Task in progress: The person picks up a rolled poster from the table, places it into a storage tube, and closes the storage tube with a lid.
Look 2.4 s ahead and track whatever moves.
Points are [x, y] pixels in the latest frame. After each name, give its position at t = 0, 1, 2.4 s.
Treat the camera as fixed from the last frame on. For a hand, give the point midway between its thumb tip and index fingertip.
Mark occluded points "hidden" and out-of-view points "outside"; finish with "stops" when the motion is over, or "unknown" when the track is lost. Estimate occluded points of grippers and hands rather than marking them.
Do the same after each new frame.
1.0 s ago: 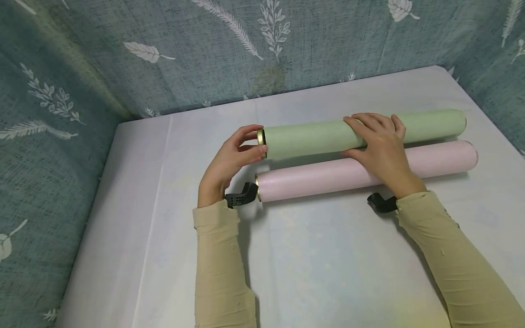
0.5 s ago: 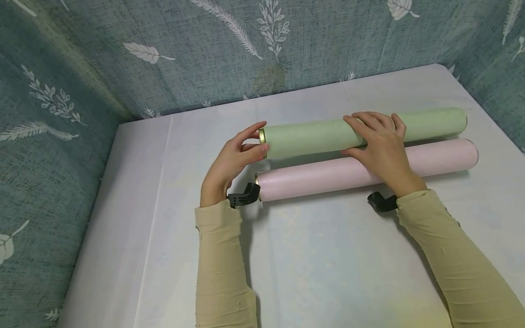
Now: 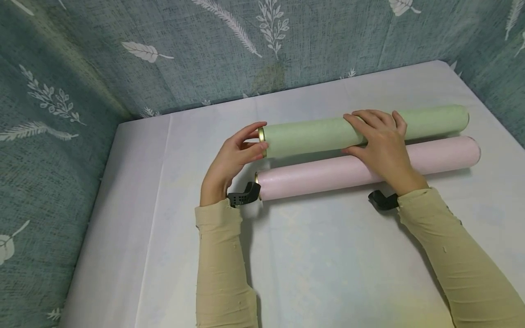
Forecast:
light green storage tube: [367, 128] [369, 129] [334, 124]
round gold tube lid: [262, 139] [266, 142] [235, 136]
left hand: [261, 134] [265, 135] [234, 134]

